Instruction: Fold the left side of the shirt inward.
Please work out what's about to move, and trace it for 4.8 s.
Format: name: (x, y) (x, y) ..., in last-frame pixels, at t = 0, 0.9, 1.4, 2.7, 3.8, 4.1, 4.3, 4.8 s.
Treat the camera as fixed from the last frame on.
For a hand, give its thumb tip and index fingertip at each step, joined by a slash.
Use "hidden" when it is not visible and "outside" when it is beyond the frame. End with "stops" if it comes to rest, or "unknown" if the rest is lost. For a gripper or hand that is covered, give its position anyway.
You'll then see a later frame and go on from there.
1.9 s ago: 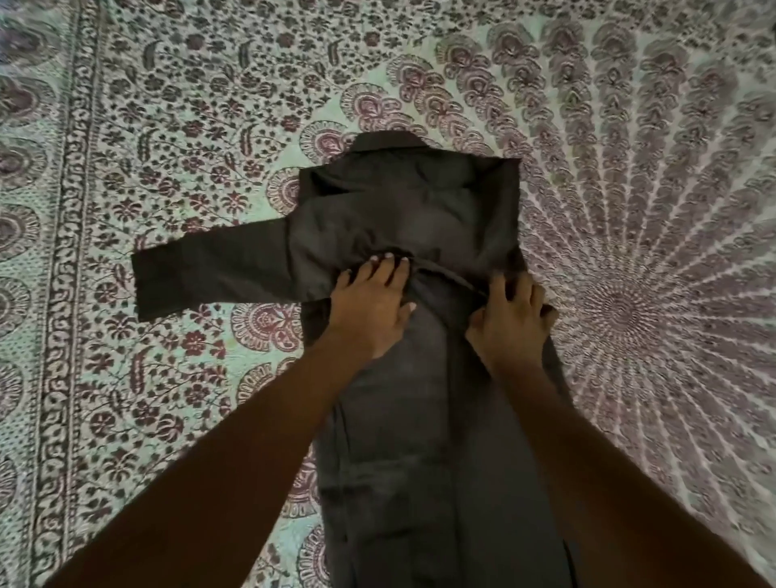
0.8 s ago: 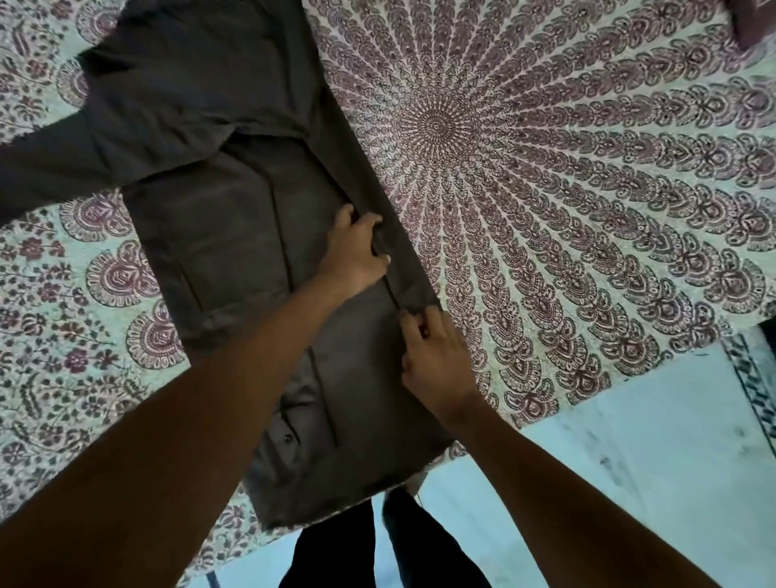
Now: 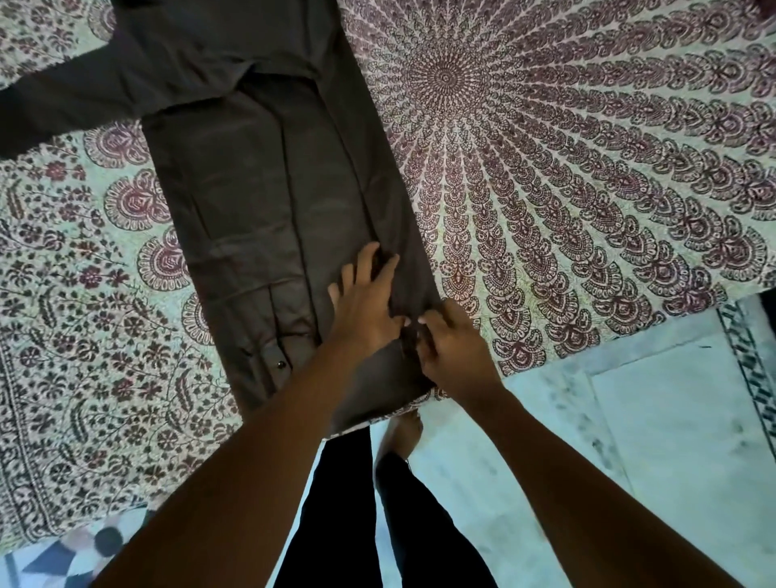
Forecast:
dark brown button-up shirt: (291, 188) (281, 177) (278, 168) (272, 163) (273, 155) (274, 156) (278, 167) (274, 160)
left hand: (409, 323)/(394, 258) (414, 347)/(387, 258) (416, 315)/(375, 241) (407, 332)/(382, 227) (359, 142)/(335, 105) stops
right hand: (426, 342)/(427, 328) (416, 273)/(387, 227) (398, 223)/(373, 193) (323, 120)/(295, 78) (331, 61)/(316, 32) outside (266, 6)/outside outside

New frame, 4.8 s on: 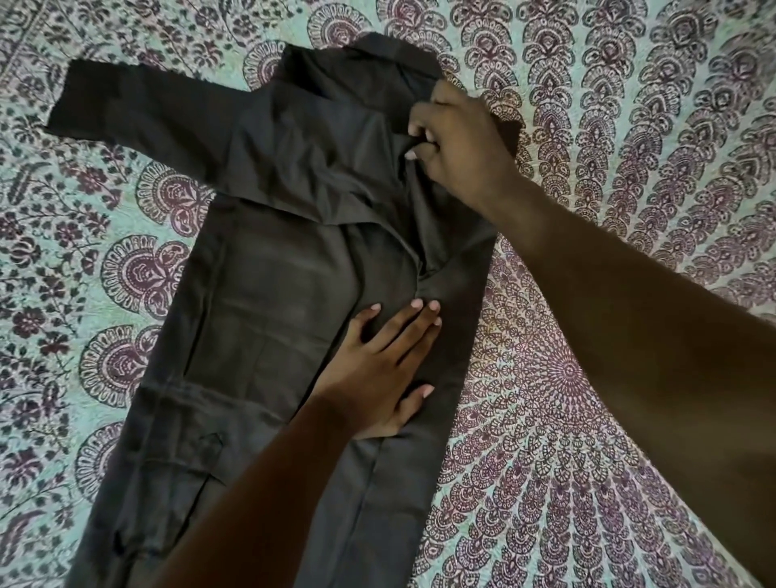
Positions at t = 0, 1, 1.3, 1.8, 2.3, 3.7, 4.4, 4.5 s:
dark brown button-up shirt: (321, 333) (319, 325) (315, 333) (305, 339) (303, 376) (309, 411) (326, 322) (335, 324)
left hand: (424, 379)/(426, 316) (424, 380)/(427, 316) (424, 379)/(426, 316) (423, 380)/(427, 317) (342, 552)/(358, 481) (318, 442)/(330, 383) (137, 142)/(82, 95) (128, 128)/(37, 84)
right hand: (419, 155)/(419, 141) (463, 163)/(510, 118) (441, 260)/(476, 205) (456, 326)/(470, 282) (387, 523)/(417, 465) (397, 477)/(385, 437) (298, 203)/(309, 178) (297, 215)/(310, 190)

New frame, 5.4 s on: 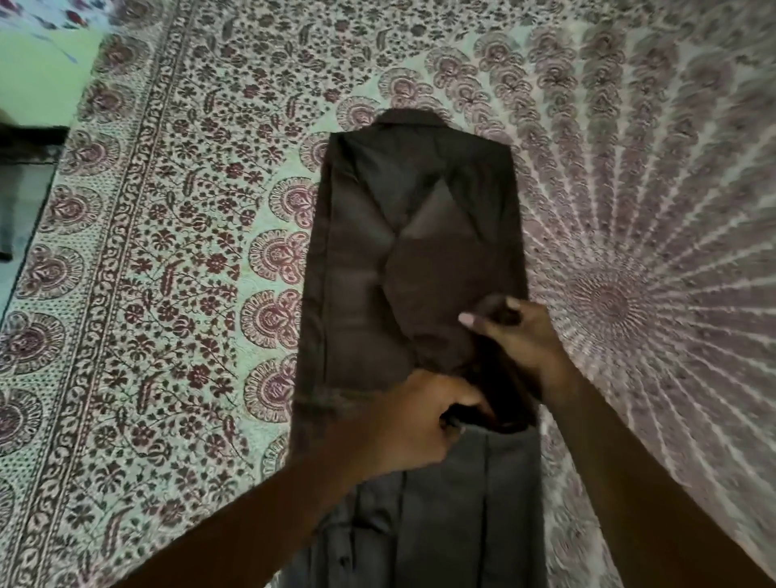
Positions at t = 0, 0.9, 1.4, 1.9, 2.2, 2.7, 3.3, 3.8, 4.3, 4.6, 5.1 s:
dark brown button-up shirt: (415, 352) (422, 386) (417, 372) (415, 364) (412, 351) (415, 323) (414, 312) (415, 316) (415, 327) (417, 333) (414, 337)
left hand: (454, 417)/(493, 406) outside/(461, 587) (423, 502)/(418, 464) (455, 276)/(437, 245) (444, 267)/(438, 267) (451, 249)/(442, 249) (438, 265)/(433, 269) (439, 255)/(433, 243) (436, 274)/(446, 246) (450, 298)/(453, 270) (426, 384)/(453, 310)
right hand: (460, 319)/(475, 322) (479, 507)/(492, 470) (482, 490)/(495, 463) (493, 299)/(510, 286) (495, 232)/(506, 233) (489, 144)/(502, 155) (479, 158)/(485, 169) (486, 152)/(508, 144) (476, 264)/(503, 243) (469, 332)/(477, 308) (442, 460)/(446, 418)

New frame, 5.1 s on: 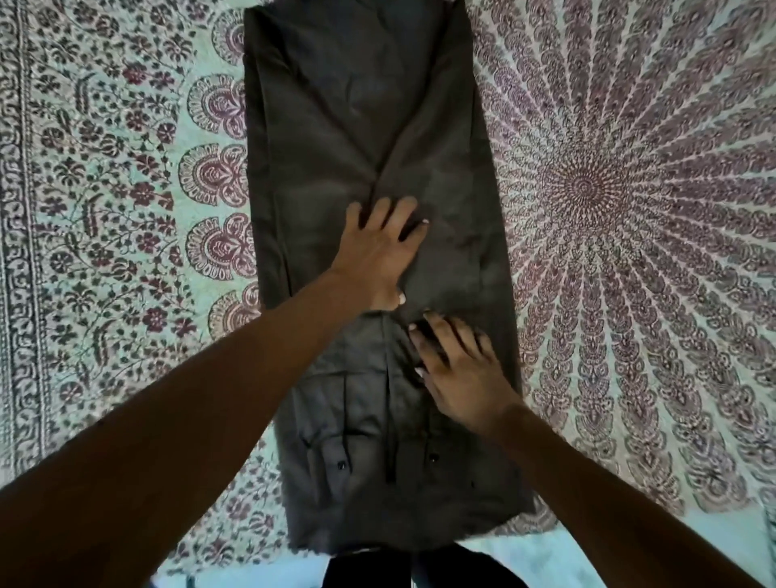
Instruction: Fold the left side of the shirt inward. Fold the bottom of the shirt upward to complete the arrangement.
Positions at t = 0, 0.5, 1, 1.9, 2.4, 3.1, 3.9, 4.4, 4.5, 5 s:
dark brown button-up shirt: (382, 249) (387, 287) (389, 309) (382, 293) (382, 287) (374, 186) (376, 187) stops
left hand: (400, 295)/(421, 214) (362, 394)/(342, 353) (342, 465)/(302, 439) (265, 470)/(313, 441) (297, 412)/(320, 405) (263, 265)/(270, 282) (345, 272)/(337, 231) (351, 284)/(329, 229) (353, 285)/(329, 230) (293, 382)/(306, 341)
right hand: (423, 367)/(424, 327) (465, 425)/(484, 395) (479, 467)/(497, 445) (516, 454)/(471, 431) (479, 409)/(468, 395) (486, 237)/(481, 251) (385, 275)/(399, 240) (428, 260)/(455, 213) (430, 260)/(456, 214) (485, 347)/(472, 318)

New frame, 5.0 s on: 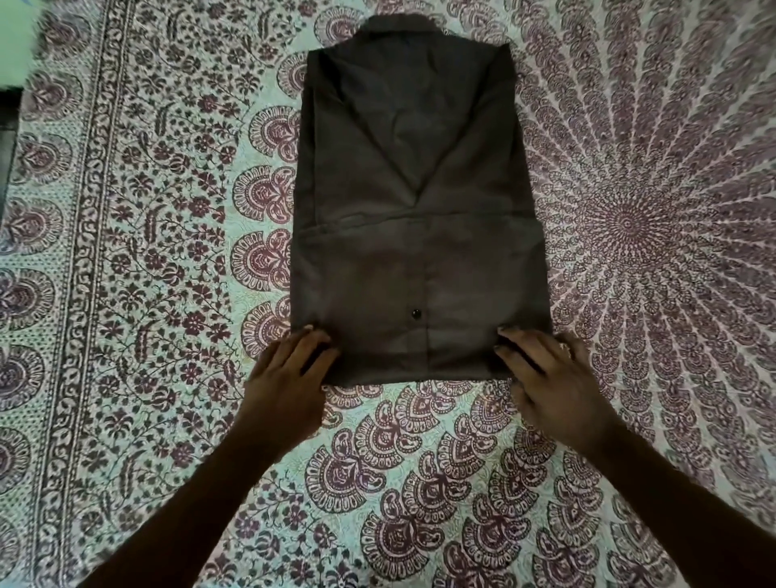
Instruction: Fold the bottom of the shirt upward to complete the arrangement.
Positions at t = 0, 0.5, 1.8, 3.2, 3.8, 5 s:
dark brown button-up shirt: (417, 212) (406, 147) (404, 104) (400, 69) (381, 47) (72, 433)
left hand: (315, 397)/(332, 356) (277, 191)/(288, 200) (379, 107)/(360, 59) (338, 104)/(341, 101) (314, 145)/(337, 143) outside
right hand: (516, 380)/(503, 348) (532, 177)/(532, 171) (432, 93)/(458, 49) (334, 20)/(359, 78) (378, 48)/(362, 17) (146, 414)/(141, 389)

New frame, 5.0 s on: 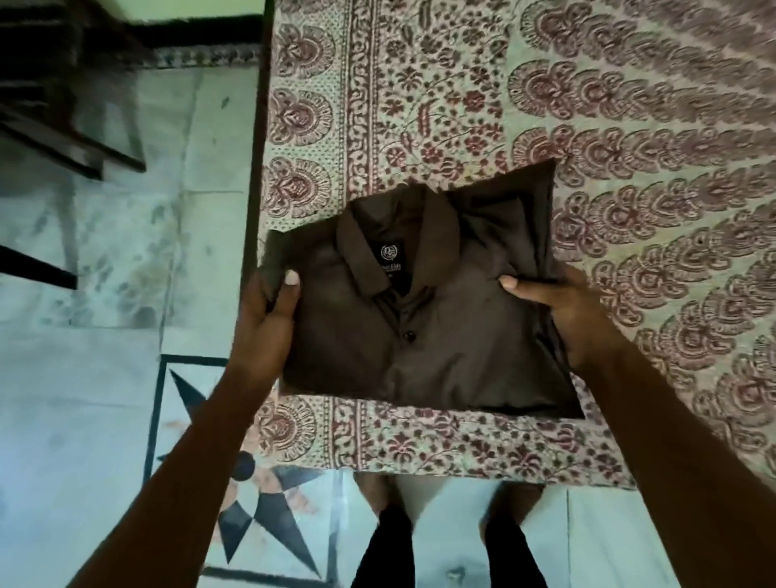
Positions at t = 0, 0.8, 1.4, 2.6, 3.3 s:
dark brown button-up shirt: (418, 303) (407, 329) (412, 329) (412, 319) (412, 320)
left hand: (298, 272)/(300, 269) (298, 334)/(277, 327) (288, 309)/(287, 301) (360, 324)/(331, 273) (354, 350)/(333, 300)
right hand: (502, 285)/(495, 260) (497, 344)/(541, 325) (510, 270)/(529, 268) (457, 329)/(494, 267) (470, 369)/(496, 310)

